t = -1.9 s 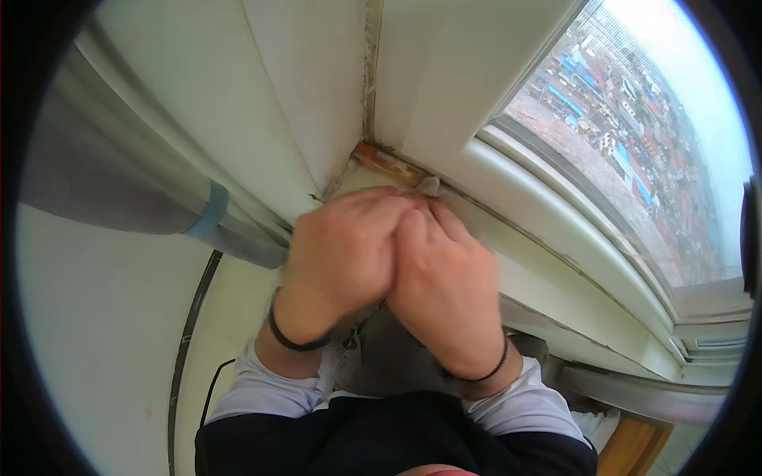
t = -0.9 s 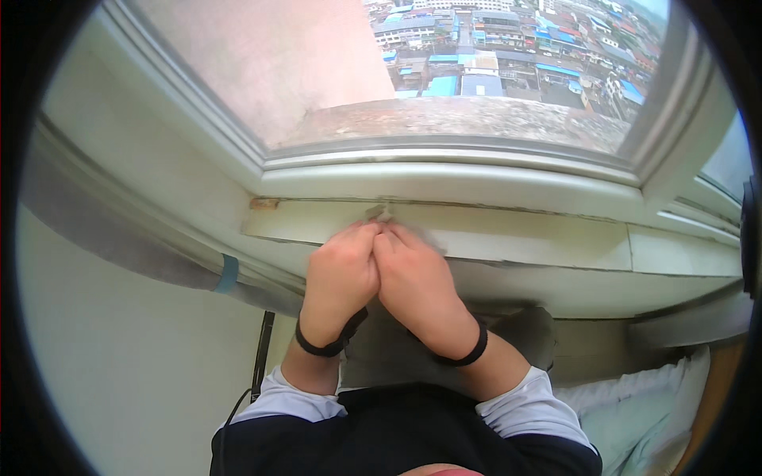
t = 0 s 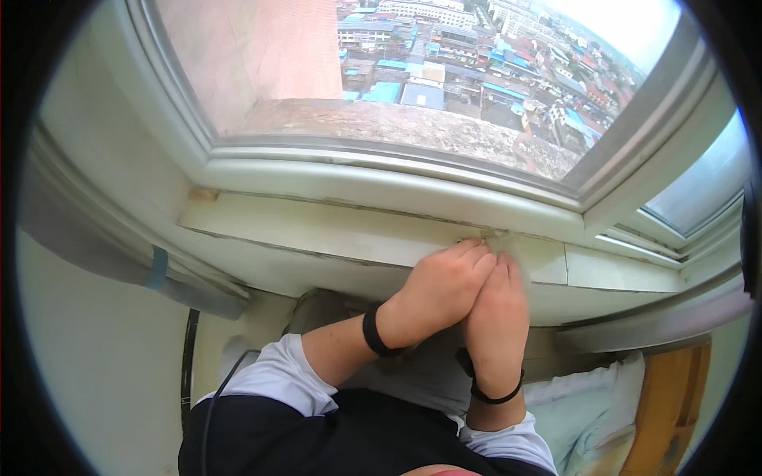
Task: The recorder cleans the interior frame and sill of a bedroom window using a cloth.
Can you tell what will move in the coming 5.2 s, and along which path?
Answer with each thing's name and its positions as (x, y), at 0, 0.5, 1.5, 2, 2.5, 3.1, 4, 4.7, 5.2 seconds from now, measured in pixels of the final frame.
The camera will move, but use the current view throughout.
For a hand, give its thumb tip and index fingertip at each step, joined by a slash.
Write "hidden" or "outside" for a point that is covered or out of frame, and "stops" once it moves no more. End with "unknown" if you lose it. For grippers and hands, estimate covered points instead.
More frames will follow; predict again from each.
small grey cleaning cloth: (501, 244) (345, 221) (290, 211) (483, 241) (525, 251) (375, 223) (296, 215) (589, 256) (601, 246)
left hand: (484, 277)/(489, 263) (329, 252)/(333, 236) (288, 249)/(285, 241) (487, 275)/(483, 262) (523, 288)/(522, 272) (363, 247)/(358, 245) (287, 238)/(280, 236) (577, 281)/(577, 273) (416, 216)/(423, 190)
right hand: (481, 287)/(490, 260) (337, 266)/(347, 241) (297, 259)/(287, 234) (486, 288)/(486, 261) (517, 287)/(528, 265) (363, 258)/(372, 241) (296, 258)/(292, 237) (574, 286)/(577, 280) (599, 249)/(613, 229)

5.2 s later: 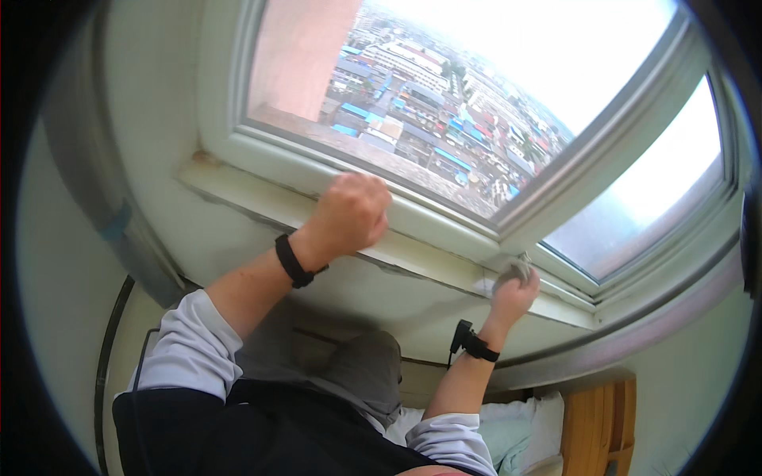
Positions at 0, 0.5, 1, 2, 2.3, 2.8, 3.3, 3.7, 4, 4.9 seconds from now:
small grey cleaning cloth: (514, 274) (317, 167) (498, 274) (480, 280) (620, 159) (531, 227) (657, 113) (562, 206) (598, 172) (518, 246)
left hand: (381, 220)/(390, 202) (290, 183)/(296, 161) (373, 220)/(366, 208) (397, 242)/(381, 252) (452, 260)/(455, 238) (462, 276)/(471, 240) (473, 264)/(476, 236) (491, 268)/(493, 247) (483, 265)/(490, 242) (455, 280)/(455, 258)
right hand: (512, 276)/(525, 262) (317, 185)/(322, 170) (500, 274)/(508, 265) (499, 278)/(504, 271) (622, 166)/(637, 158) (527, 232)/(546, 222) (661, 109)/(676, 114) (560, 206)/(580, 202) (593, 168)/(615, 167) (527, 239)/(539, 233)

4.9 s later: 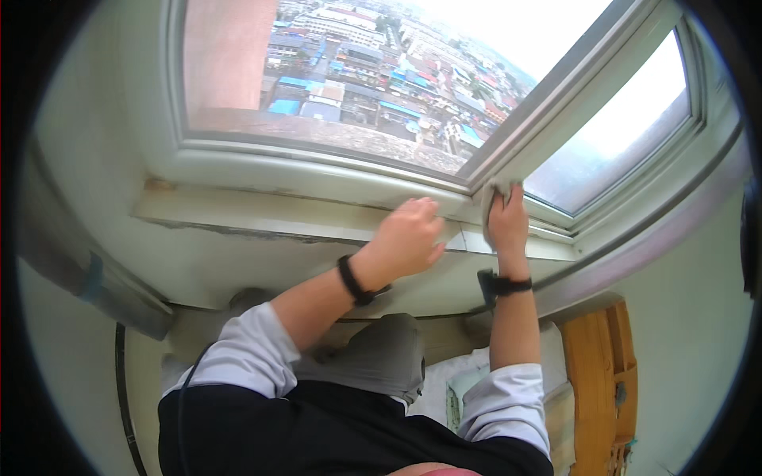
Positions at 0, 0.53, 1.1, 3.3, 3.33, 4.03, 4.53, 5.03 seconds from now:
small grey cleaning cloth: (494, 196) (323, 216) (480, 235) (499, 245) (491, 244) (186, 195) (236, 205) (425, 227)
left hand: (438, 243)/(434, 221) (300, 252)/(290, 229) (293, 259)/(286, 223) (296, 259)/(291, 225) (297, 259)/(292, 225) (186, 259)/(190, 206) (271, 269)/(264, 225) (460, 297)/(471, 258)
right hand: (502, 189)/(513, 181) (328, 218)/(335, 213) (490, 241)/(490, 240) (498, 246)/(504, 251) (492, 246)/(498, 250) (164, 227)/(167, 224) (208, 238)/(211, 235) (407, 259)/(424, 235)

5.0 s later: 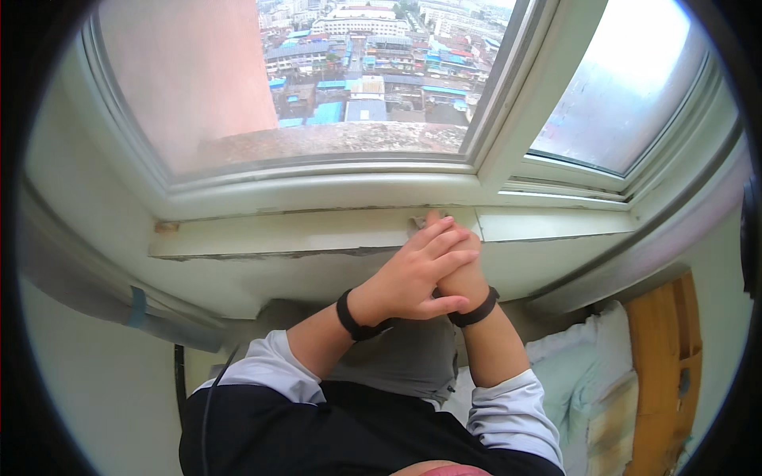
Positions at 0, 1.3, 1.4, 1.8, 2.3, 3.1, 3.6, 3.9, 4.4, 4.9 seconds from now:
small grey cleaning cloth: (426, 221) (209, 242) (208, 240) (223, 227) (439, 224) (267, 231) (224, 246) (269, 239) (468, 208) (508, 209)
left hand: (465, 302)/(476, 254) (182, 265)/(187, 245) (179, 264)/(187, 244) (224, 268)/(231, 247) (493, 279)/(495, 251) (301, 282)/(295, 261) (245, 341)/(239, 334) (325, 353)/(311, 348) (447, 367)/(425, 359) (347, 369)/(324, 363)
right hand: (409, 260)/(426, 230) (182, 257)/(187, 254) (180, 257)/(184, 254) (204, 258)/(208, 259) (437, 253)/(439, 231) (261, 265)/(270, 249) (234, 240)/(238, 239) (267, 236)/(289, 234) (469, 212)/(480, 210) (513, 213)/(519, 206)

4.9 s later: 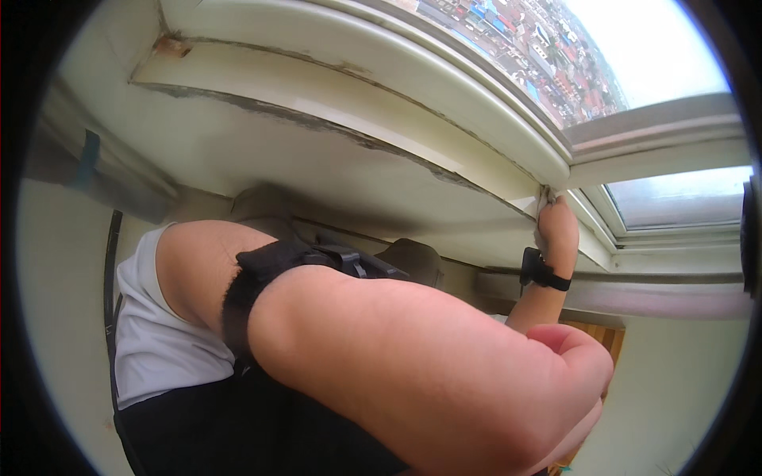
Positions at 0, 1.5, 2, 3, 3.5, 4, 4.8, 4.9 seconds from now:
small grey cleaning cloth: (547, 199) (499, 168) (562, 220) (326, 103) (457, 173) (553, 223) (317, 113) (292, 106)
left hand: (537, 353)/(524, 347) (262, 111)/(252, 79) (262, 109)/(254, 83) (262, 114)/(258, 86) (254, 99)/(248, 73) (260, 96)/(254, 71) (273, 112)/(271, 92) (271, 113)/(269, 93)
right hand: (552, 206)/(554, 201) (494, 175)/(502, 171) (565, 228)/(566, 229) (296, 119)/(310, 102) (453, 194)/(461, 171) (561, 223)/(558, 225) (327, 121)/(341, 119) (294, 112)/(307, 108)

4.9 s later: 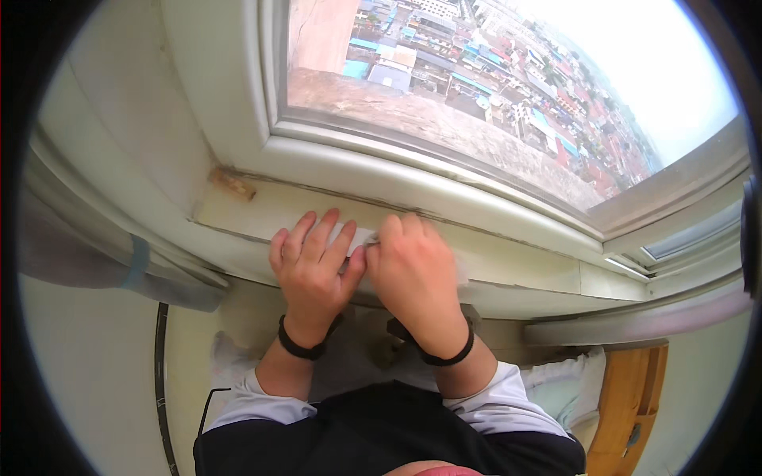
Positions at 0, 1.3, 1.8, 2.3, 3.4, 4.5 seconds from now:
small grey cleaning cloth: (376, 242) (561, 249) (567, 253) (571, 249) (467, 244) (580, 272)
right hand: (378, 246)/(392, 244) (576, 252)/(576, 245) (577, 252)/(577, 245) (582, 249)/(583, 242) (468, 249)/(476, 250) (580, 267)/(581, 269)

